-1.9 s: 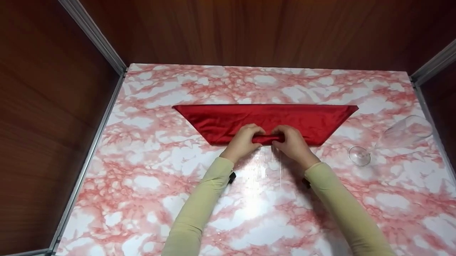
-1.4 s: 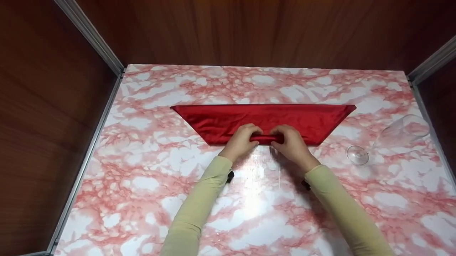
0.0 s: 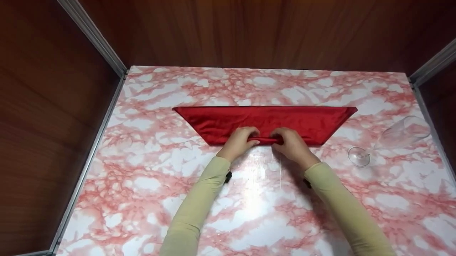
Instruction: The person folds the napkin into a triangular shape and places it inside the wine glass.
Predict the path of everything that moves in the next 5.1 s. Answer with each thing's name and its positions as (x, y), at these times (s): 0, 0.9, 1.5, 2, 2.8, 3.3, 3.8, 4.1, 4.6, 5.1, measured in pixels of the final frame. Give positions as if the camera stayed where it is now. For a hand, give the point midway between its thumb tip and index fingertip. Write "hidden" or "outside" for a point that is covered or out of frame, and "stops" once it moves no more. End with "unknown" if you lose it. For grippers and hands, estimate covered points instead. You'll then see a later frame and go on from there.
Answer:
red satin napkin: (264, 124) (262, 140) (263, 139) stops
left hand: (263, 136) (260, 153) (266, 151) (267, 149) (265, 145) (267, 147) (264, 143) (264, 141) (264, 142) (266, 145)
right hand: (274, 139) (272, 155) (272, 153) (271, 151) (270, 151) (270, 149) (271, 145) stops

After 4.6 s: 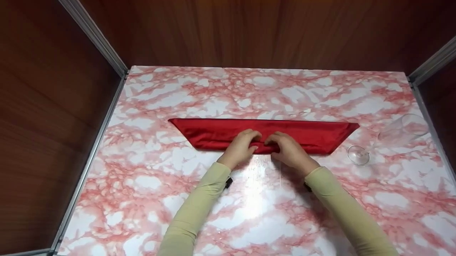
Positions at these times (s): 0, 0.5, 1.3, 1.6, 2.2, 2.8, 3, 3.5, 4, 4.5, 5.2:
right hand: (272, 147) (273, 146) (273, 142) (274, 144) (274, 143) (274, 140) (275, 139) (276, 137) (276, 139) (275, 140) (275, 136)

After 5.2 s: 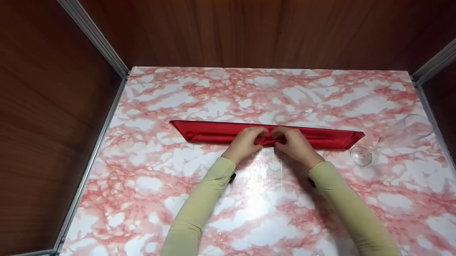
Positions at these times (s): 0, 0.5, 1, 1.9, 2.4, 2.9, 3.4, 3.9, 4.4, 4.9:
right hand: (276, 137) (278, 134) (279, 135) (278, 137) (279, 139) (279, 139) (283, 130) (285, 139) stops

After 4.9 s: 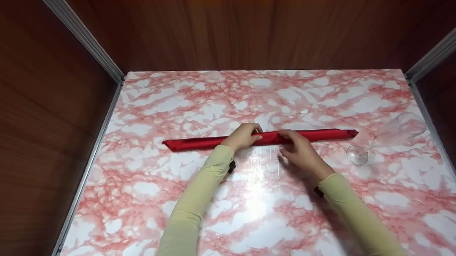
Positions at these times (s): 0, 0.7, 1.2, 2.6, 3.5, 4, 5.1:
red satin napkin: (266, 139) (267, 140) (268, 144) (279, 138) (280, 128) (276, 135) (277, 137)
left hand: (266, 133) (266, 136) (266, 140) (288, 126) (289, 105) (288, 102) (284, 97)
right hand: (283, 138) (284, 139) (285, 142) (298, 132) (303, 109) (303, 103) (300, 104)

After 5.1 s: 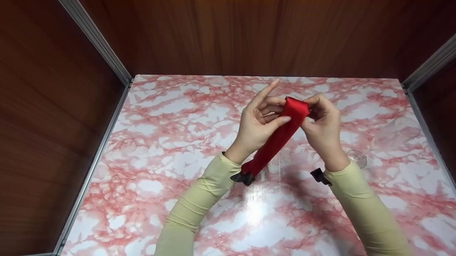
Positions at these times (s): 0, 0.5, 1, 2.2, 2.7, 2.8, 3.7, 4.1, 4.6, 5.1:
left hand: (287, 98) (281, 93) (283, 96) (282, 125) (287, 122) (287, 121) (286, 116) (289, 118) (287, 113) (285, 108)
right hand: (302, 106) (303, 104) (299, 108) (305, 105) (301, 107) (302, 107) (297, 109) (295, 110) (293, 111) (281, 119)

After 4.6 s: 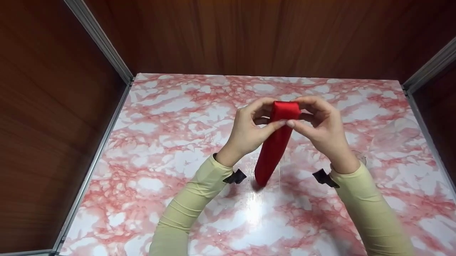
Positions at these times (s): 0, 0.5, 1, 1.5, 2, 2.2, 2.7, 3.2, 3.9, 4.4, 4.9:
red satin napkin: (276, 140) (276, 135) (274, 133) (272, 132) (273, 134) (273, 134) (274, 133) (274, 133) (281, 129) (280, 133) (277, 136)
left hand: (287, 112) (286, 107) (281, 105) (279, 103) (281, 106) (282, 107) (282, 108) (281, 111) (266, 118) (271, 123) (276, 127)
right hand: (293, 110) (282, 118) (276, 131) (275, 148) (279, 138) (281, 131) (285, 121) (285, 120) (293, 119) (289, 129) (289, 128)

